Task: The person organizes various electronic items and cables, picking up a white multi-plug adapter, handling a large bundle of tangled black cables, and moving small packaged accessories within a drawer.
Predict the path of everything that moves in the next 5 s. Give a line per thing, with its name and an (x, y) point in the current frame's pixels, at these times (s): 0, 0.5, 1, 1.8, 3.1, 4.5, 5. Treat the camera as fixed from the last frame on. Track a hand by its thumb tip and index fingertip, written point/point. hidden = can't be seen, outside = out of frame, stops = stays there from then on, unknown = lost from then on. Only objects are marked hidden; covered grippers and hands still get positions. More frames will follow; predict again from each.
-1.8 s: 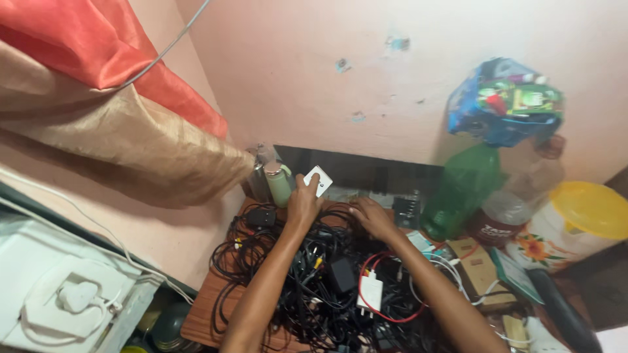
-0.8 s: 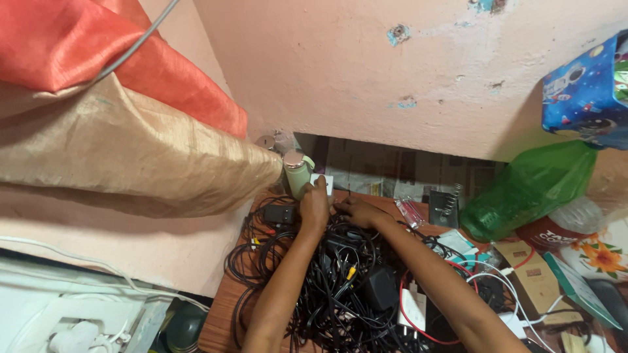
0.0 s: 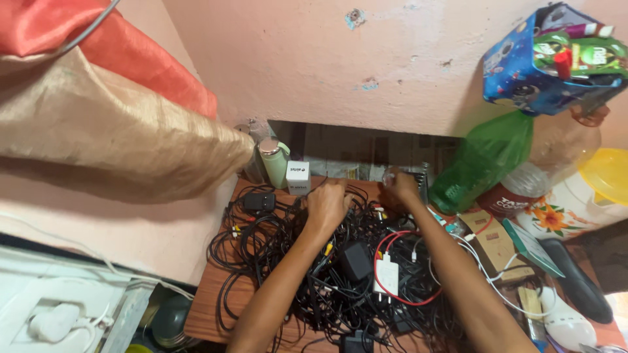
red battery packet: (391, 179) (412, 245) outside outside hidden hidden hidden
left hand: (350, 196)/(342, 186) (396, 241)/(390, 225) (383, 328)/(381, 318) outside outside (453, 225)/(450, 220) (452, 238)/(442, 222)
right hand: (385, 182)/(390, 174) (411, 233)/(401, 212) (409, 330)/(393, 309) outside outside (515, 292)/(511, 281) (493, 255)/(489, 247)

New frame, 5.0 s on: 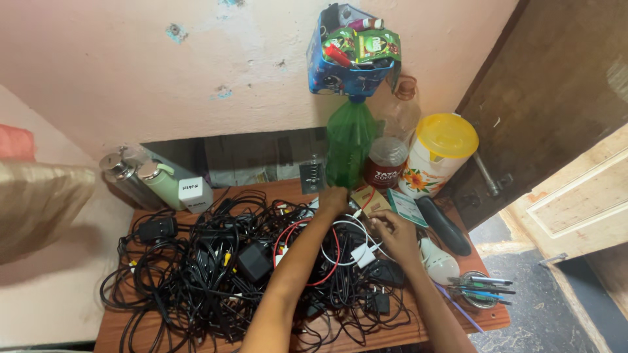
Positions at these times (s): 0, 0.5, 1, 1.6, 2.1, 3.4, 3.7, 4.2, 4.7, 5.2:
clear plastic bag of small parts: hidden (342, 194) (324, 189) (330, 220) (358, 281) outside outside outside outside outside
left hand: (354, 215)/(345, 203) (342, 201)/(336, 199) (322, 192)/(318, 188) (306, 219)/(306, 207) (314, 287)/(313, 270) outside outside outside outside outside
right hand: (375, 221)/(372, 215) (382, 218)/(379, 212) (373, 224)/(369, 218) (378, 237)/(367, 227) (391, 280)/(388, 272) outside outside outside outside outside

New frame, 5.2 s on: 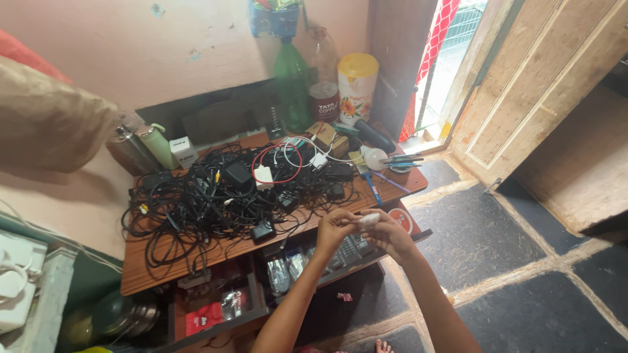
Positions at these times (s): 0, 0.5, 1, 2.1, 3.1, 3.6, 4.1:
clear plastic bag of small parts: (368, 221) (419, 220) (422, 224) hidden hidden hidden hidden
left hand: (359, 226)/(358, 219) (398, 229)/(394, 213) (414, 227)/(398, 202) (395, 225)/(399, 207) (406, 238)/(401, 210) (399, 230)/(400, 214) (405, 235)/(402, 214)
right hand: (373, 223)/(366, 213) (421, 218)/(417, 210) (426, 224)/(422, 217) (411, 212)/(410, 208) (408, 225)/(409, 213) (405, 228)/(406, 207) (408, 222)/(417, 205)

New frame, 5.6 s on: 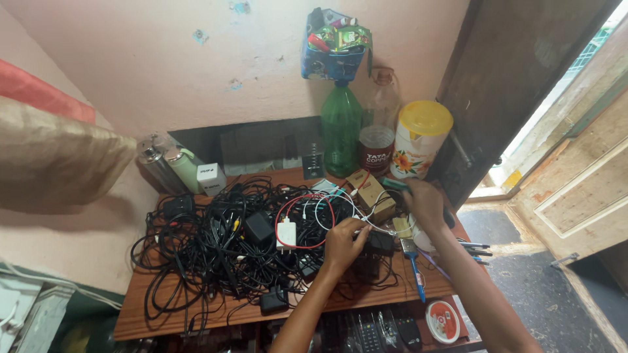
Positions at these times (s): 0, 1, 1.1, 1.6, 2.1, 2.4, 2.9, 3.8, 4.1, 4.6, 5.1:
teal and white window box: (394, 185) (396, 174) (389, 171) (324, 154) (282, 149) (267, 151) (268, 152) (265, 153) (257, 157) (263, 158) (302, 162)
left hand: (369, 226)/(367, 225) (377, 207)/(376, 199) (371, 204)/(368, 195) (318, 190)/(313, 183) (292, 190)/(256, 162) (273, 189)/(239, 162) (253, 179)/(240, 164) (253, 177)/(244, 164) (241, 177)/(238, 167) (230, 181)/(237, 180) (287, 181)/(286, 174)
right hand: (403, 191)/(403, 181) (415, 152)/(411, 143) (402, 155)/(398, 148) (333, 177)/(329, 169) (291, 170)/(287, 159) (282, 164)/(274, 159) (276, 169)/(275, 162) (275, 179)/(278, 164) (267, 179)/(269, 166) (271, 179)/(274, 171) (311, 183)/(315, 173)

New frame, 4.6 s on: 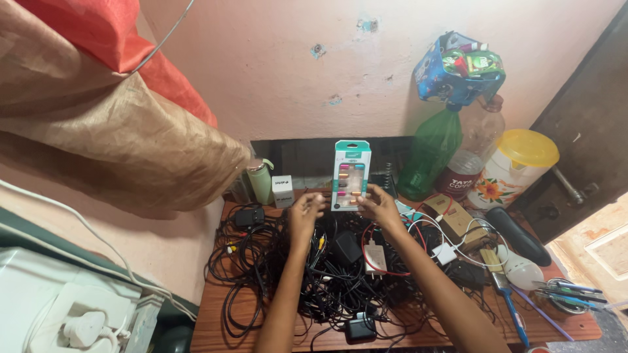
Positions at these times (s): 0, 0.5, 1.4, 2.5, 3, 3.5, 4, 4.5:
teal and white window box: (350, 176) (394, 180) (428, 179) (434, 191) (436, 190) stops
brown cardboard box: (456, 221) (456, 221) (445, 217) (440, 239) (443, 244) (439, 246) (446, 243) (445, 243)
left hand: (318, 196)/(321, 196) (375, 201)/(372, 194) (399, 199)/(394, 191) (399, 198)/(399, 185) (406, 205)/(406, 195) (413, 212)/(413, 199) (388, 211)/(392, 205) (382, 216)/(378, 213)
right hand: (360, 198)/(359, 190) (399, 205)/(400, 195) (451, 241)/(446, 208) (418, 220)/(416, 218) (425, 231)/(415, 221) stops

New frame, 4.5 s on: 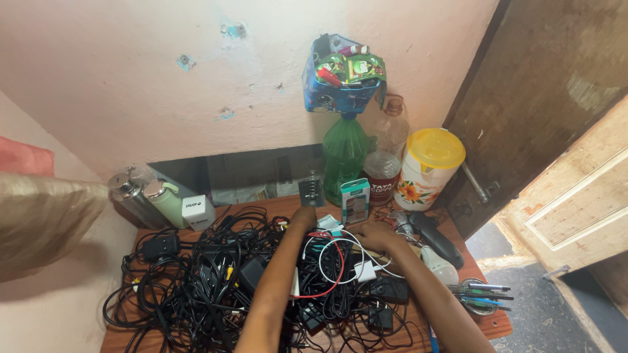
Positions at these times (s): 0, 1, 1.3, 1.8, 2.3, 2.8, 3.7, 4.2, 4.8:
teal and white pouch: (330, 226) (319, 205) (305, 194) (272, 189) (272, 189) (276, 192) (281, 195) (300, 221) (340, 278)
brown cardboard box: (373, 249) (377, 251) (377, 250) (403, 252) stops
small metal connector: hidden hidden hidden hidden hidden hidden (330, 209) (338, 229) (384, 261)
left hand: (317, 222)/(313, 218) (308, 198)/(311, 193) (295, 191)/(295, 186) (266, 199)/(266, 198) (268, 198)/(267, 201) (274, 199)/(271, 198) (279, 200)/(268, 190) (302, 223)/(299, 214) (339, 276)/(329, 259)
right hand: (350, 237)/(345, 231) (351, 240)/(348, 234) (351, 239)/(347, 234) (324, 221)/(319, 220) (313, 235)/(318, 223) (327, 227)/(317, 220) (337, 207)/(330, 199) (346, 228)/(338, 223) (384, 268)/(383, 259)

